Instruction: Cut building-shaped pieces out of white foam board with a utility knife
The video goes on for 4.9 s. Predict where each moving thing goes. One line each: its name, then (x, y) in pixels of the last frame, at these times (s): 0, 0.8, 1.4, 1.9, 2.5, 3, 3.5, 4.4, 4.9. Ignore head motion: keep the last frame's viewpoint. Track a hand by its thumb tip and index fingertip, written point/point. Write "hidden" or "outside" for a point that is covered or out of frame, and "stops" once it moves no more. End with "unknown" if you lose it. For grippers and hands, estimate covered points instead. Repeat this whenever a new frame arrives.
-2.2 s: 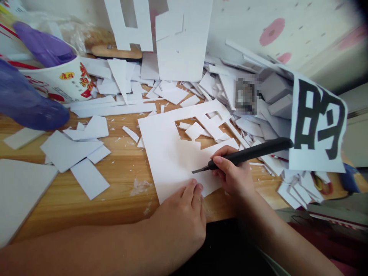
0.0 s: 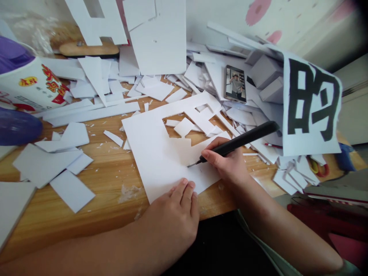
white foam board with cutouts: (171, 152) (171, 151) (171, 151) (171, 150) (187, 155) (167, 167) (73, 104) (51, 63) (70, 57)
black utility knife: (237, 143) (235, 143) (236, 140) (248, 135) (298, 167) (325, 200) (243, 165) hidden hidden
left hand: (188, 208)/(195, 195) (191, 201)/(193, 195) (193, 203)/(193, 196) (193, 200)/(194, 194) (135, 180)/(133, 165) (126, 230)/(128, 184) (1, 211)/(26, 141) (123, 123)/(131, 101) (96, 114)/(50, 71)
right hand: (202, 150)/(207, 153) (198, 152)/(205, 156) (200, 150)/(206, 154) (216, 139)/(220, 145) (258, 150)/(257, 142) (271, 166)/(267, 156) (232, 142)/(227, 131) (150, 148)/(124, 119) (156, 145)/(149, 121)

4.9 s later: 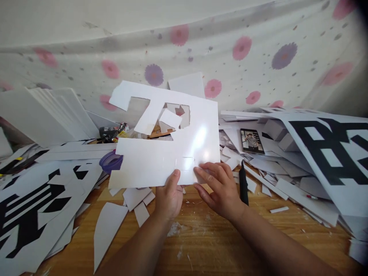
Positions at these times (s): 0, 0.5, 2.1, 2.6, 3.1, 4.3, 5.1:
white foam board with cutouts: (170, 147) (172, 146) (169, 146) (175, 149) (203, 167) (215, 172) (220, 174)
black utility knife: (243, 186) (243, 186) (243, 186) (258, 180) (237, 191) (226, 176) (228, 179)
left hand: (179, 167)/(166, 153) (180, 167)/(168, 153) (179, 166)/(168, 154) (175, 170)/(166, 158) (195, 183)/(192, 169) (201, 187)/(200, 182) (205, 190)/(202, 190)
right hand: (198, 184)/(196, 170) (197, 184)/(195, 169) (239, 170)/(230, 166) (265, 176)/(259, 170) (235, 186)/(239, 171) (233, 195)/(231, 179) (233, 189)/(227, 180)

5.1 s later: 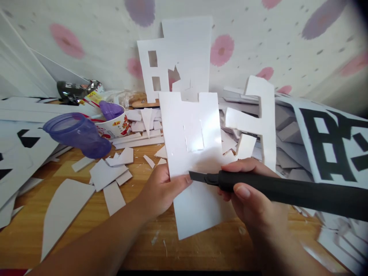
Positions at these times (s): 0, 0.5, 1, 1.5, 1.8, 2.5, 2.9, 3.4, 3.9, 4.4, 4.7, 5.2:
white foam board with cutouts: (212, 159) (213, 159) (214, 157) (212, 154) (212, 153) (210, 151) (208, 158) (204, 157) (192, 148) (192, 145) (195, 146) (198, 148)
black utility knife: (282, 190) (280, 189) (286, 188) (296, 187) (301, 186) (309, 211) (270, 223) (238, 234) (229, 237) (265, 202) (269, 186) (280, 191)
left hand: (193, 177)/(189, 177) (193, 177)/(192, 183) (190, 178)/(185, 189) (187, 175)/(181, 188) (186, 174)/(181, 186) (185, 166)/(189, 166) (176, 162)/(178, 178) (172, 158)/(178, 172) (159, 148)/(165, 156) (158, 143)/(166, 148) unknown
right hand: (236, 184)/(226, 169) (236, 187)/(227, 172) (238, 181)/(230, 169) (250, 179)/(238, 165) (253, 178)/(243, 165) (230, 179)/(242, 167) (211, 188)/(225, 178) (202, 196)/(210, 191) (197, 200)/(201, 195) (217, 189)/(223, 167) (222, 192)/(215, 170) (211, 186)/(216, 176)

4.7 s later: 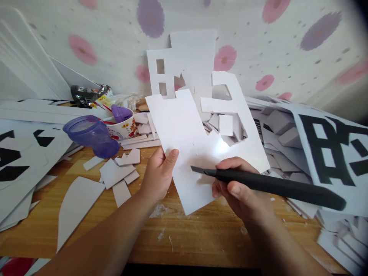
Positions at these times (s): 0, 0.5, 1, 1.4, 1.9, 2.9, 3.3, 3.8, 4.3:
black utility knife: (267, 183) (278, 188) (279, 187) (278, 185) (278, 187) (291, 185) (296, 177) (290, 201) (285, 209)
right hand: (227, 188)/(220, 170) (216, 183)/(220, 176) (215, 185)/(222, 178) (218, 184)/(223, 178) (218, 186)/(223, 179) (226, 180)/(232, 172) (251, 179)/(244, 170) (226, 174)/(236, 174) (223, 181)/(229, 177)

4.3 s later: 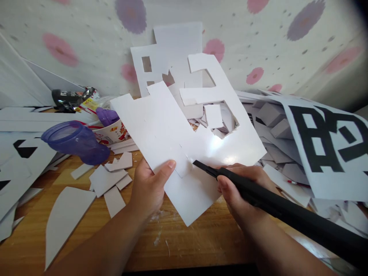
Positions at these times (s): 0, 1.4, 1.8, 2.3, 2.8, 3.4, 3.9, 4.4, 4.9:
white foam board with cutouts: (193, 142) (198, 144) (184, 132) (157, 122) (173, 122) (192, 146) (208, 181) (207, 198) (205, 196)
black utility knife: (276, 206) (223, 215) (237, 214) (265, 172) (250, 156) (306, 160) (304, 177) (264, 192) (256, 203)
left hand: (174, 160)/(168, 152) (185, 167)/(182, 158) (164, 151)/(165, 149) (151, 144)/(150, 148) (160, 151)/(163, 149) (147, 142)/(143, 136) (171, 154)/(170, 152) (180, 162)/(180, 159) (177, 160)/(178, 155)
right hand: (214, 181)/(221, 176) (201, 177)/(208, 159) (212, 175)/(215, 165) (213, 162)/(211, 161) (226, 151)/(220, 153) (272, 139)/(272, 139) (256, 184)/(249, 153) (216, 195)/(212, 175) (208, 208)/(208, 186)

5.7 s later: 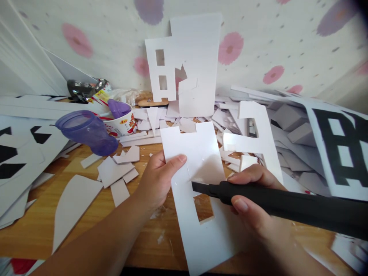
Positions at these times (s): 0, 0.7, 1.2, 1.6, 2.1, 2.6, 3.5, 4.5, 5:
white foam board with cutouts: (219, 178) (219, 178) (220, 178) (220, 175) (221, 181) (227, 189) (224, 192) (213, 186) (221, 188)
black utility knife: (282, 204) (282, 199) (284, 201) (291, 199) (311, 190) (306, 211) (281, 223) (261, 228) hidden
left hand: (188, 156)/(188, 152) (187, 158)/(188, 154) (186, 159)/(188, 156) (184, 159)/(186, 154) (186, 156)/(186, 156) (192, 159)/(191, 158) (191, 162)/(191, 160) (177, 150)/(176, 149) (190, 159)/(188, 158)
right hand: (228, 197)/(236, 184) (229, 191)/(236, 185) (232, 191)/(239, 186) (241, 185)/(247, 183) (281, 181)/(276, 163) (250, 186)/(252, 169) (231, 181)/(237, 170) (220, 191)/(225, 182) unknown

